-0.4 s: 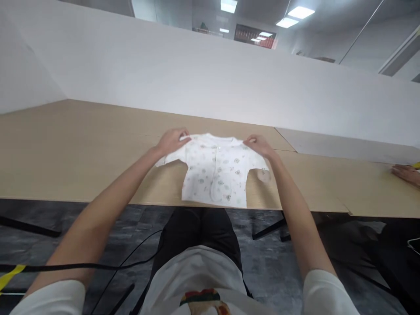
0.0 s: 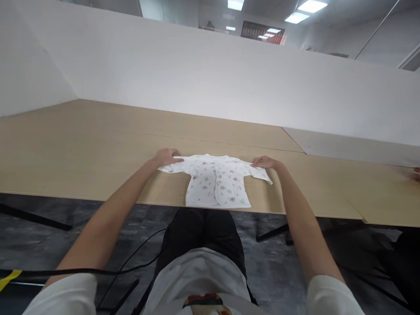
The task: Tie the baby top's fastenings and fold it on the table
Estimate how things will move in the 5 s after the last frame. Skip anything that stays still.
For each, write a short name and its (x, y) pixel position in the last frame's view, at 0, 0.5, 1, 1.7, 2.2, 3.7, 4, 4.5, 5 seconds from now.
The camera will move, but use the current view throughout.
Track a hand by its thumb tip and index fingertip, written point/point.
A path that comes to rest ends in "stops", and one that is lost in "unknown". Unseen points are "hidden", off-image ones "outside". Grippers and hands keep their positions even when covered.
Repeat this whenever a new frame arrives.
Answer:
left hand: (185, 161)/(181, 158) (171, 156)/(166, 156) (217, 160)/(217, 163) (217, 160)/(218, 161) (219, 161)/(221, 162) (219, 170)/(220, 169) (219, 171)/(217, 171) (216, 180)/(215, 180) (217, 179)/(217, 180)
right hand: (252, 169)/(254, 167) (267, 164)/(265, 162) (220, 160)/(217, 162) (221, 161)/(220, 162) (222, 159)/(222, 157) (220, 167)/(221, 173) (226, 167)/(227, 170) (219, 181)/(220, 182) (220, 181)/(224, 181)

